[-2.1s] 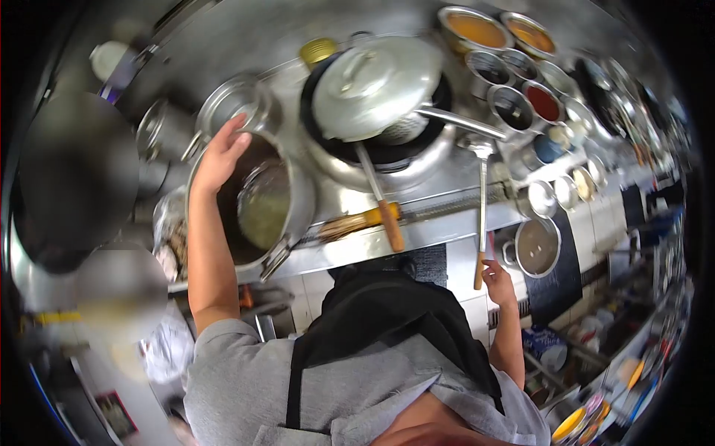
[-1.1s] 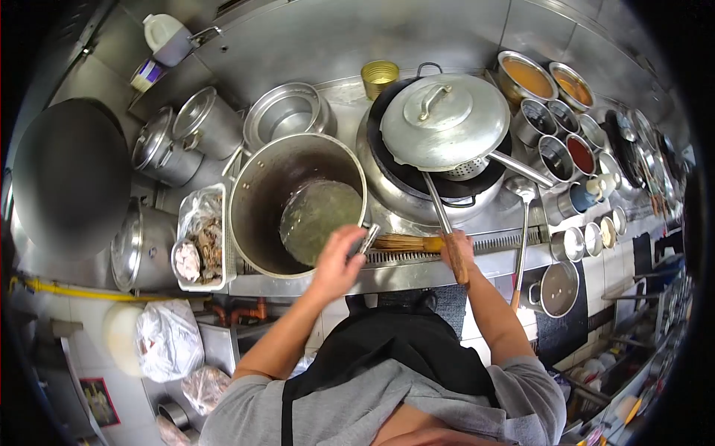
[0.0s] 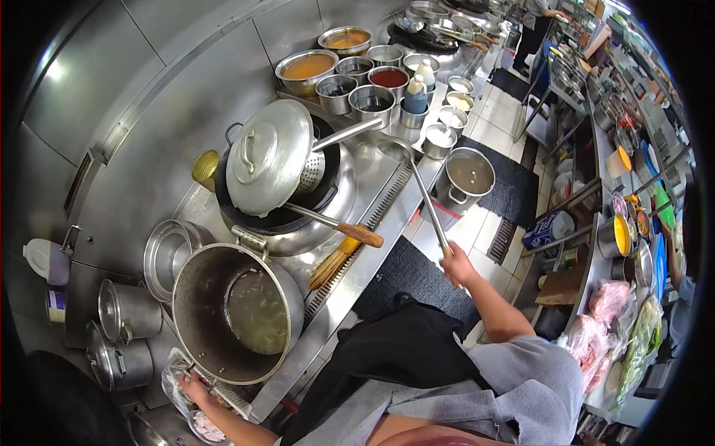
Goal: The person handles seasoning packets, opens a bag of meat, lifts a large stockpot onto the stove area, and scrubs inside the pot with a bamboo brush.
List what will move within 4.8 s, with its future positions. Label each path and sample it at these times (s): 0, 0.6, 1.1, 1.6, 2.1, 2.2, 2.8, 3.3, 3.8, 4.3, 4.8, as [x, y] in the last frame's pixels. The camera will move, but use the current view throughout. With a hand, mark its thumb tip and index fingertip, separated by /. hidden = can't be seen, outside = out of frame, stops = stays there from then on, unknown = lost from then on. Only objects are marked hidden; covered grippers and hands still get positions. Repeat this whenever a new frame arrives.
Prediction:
large metal stockpot: [237, 312] [242, 303] [246, 303] [245, 301] [240, 303] stops
long steel ladle with wooden handle: [422, 192] [254, 127] [119, 262] [117, 250] [270, 84] [359, 78] [435, 188] [413, 175] [396, 176] [400, 185] [400, 185]
left hand: [192, 372]/[186, 369] [196, 368]/[189, 364] [197, 369]/[190, 364] [196, 369]/[189, 364] [182, 384]/[179, 379] [170, 384]/[167, 379] [379, 299]/[379, 271] [386, 301]/[376, 279] [368, 284]/[359, 261] [368, 251]/[364, 225] [383, 218]/[380, 196]
right hand: [442, 261]/[442, 244] [276, 254]/[268, 225] [146, 296]/[140, 282] [152, 313]/[142, 296] [274, 236]/[267, 190] [355, 222]/[354, 179] [465, 249]/[463, 232] [452, 224]/[450, 206] [430, 219]/[431, 200] [493, 269]/[493, 272] [493, 266]/[492, 262]

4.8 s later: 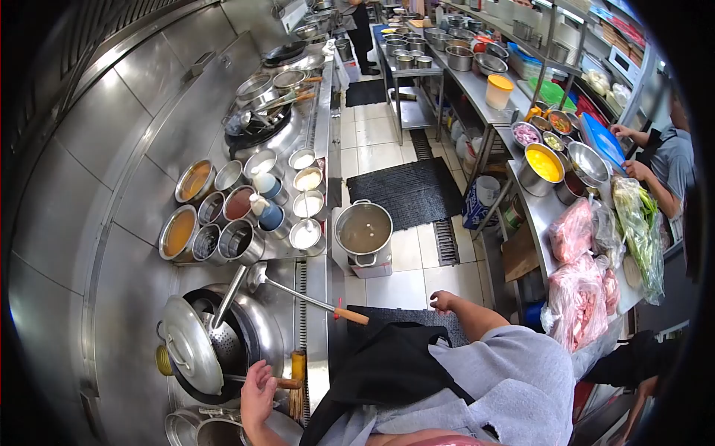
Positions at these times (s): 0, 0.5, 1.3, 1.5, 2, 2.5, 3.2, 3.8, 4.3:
left hand: [274, 381]/[264, 364] [270, 374]/[262, 359] [286, 362]/[281, 339] [293, 364]/[291, 339] [303, 358]/[299, 333] [309, 351]/[306, 328] [242, 358]/[222, 334] [275, 357]/[258, 335] [286, 358]/[277, 337]
right hand: [430, 305]/[431, 299] [436, 301]/[436, 295] [445, 308]/[444, 302] [446, 306]/[445, 299] [450, 310]/[449, 306] [448, 309]/[449, 309] [447, 310]/[447, 310] [448, 296]/[448, 288] [463, 291]/[469, 280]

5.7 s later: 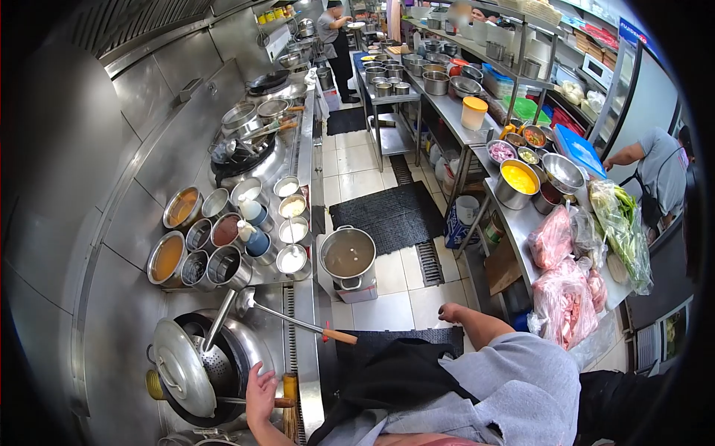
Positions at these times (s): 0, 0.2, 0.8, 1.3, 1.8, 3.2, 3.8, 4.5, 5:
bamboo brush with yellow handle: [290, 406] [290, 406] [290, 406] [293, 396] [296, 395] outside outside outside outside
left hand: [276, 382]/[260, 364] [268, 396]/[255, 381] outside outside outside outside stops
right hand: [439, 319]/[439, 313] [432, 327]/[431, 326] [366, 327]/[370, 329] [294, 391]/[279, 390] [297, 403]/[285, 395] outside outside outside outside

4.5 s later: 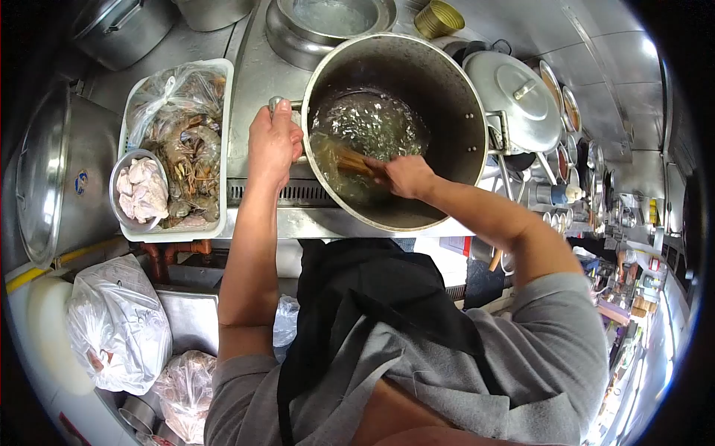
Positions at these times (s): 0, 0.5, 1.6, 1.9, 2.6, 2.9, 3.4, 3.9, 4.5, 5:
large metal stockpot: [394, 132] [394, 130] [388, 119] [400, 112] [404, 124] [400, 123] [406, 122] [389, 131] stops
bamboo brush with yellow handle: [363, 166] [383, 164] [396, 177] [390, 72] [389, 171] [378, 108] [373, 145] [369, 165] [394, 175] [345, 183]
left hand: [283, 101]/[287, 119] [286, 97]/[291, 117] [266, 103]/[272, 122] [285, 86]/[286, 107] [291, 131]/[289, 145] [288, 155]/[292, 168] [320, 74]/[293, 36] [298, 47]/[280, 47] [288, 70]/[274, 67] [276, 92]/[263, 91]
right hand: [388, 184]/[377, 163] [404, 180]/[400, 162] [418, 173]/[417, 167] [413, 83]/[404, 74] [408, 181]/[393, 165] [379, 129]/[380, 111] [391, 162]/[380, 144] [390, 179]/[376, 164] [407, 187]/[398, 175] [355, 177]/[358, 176]

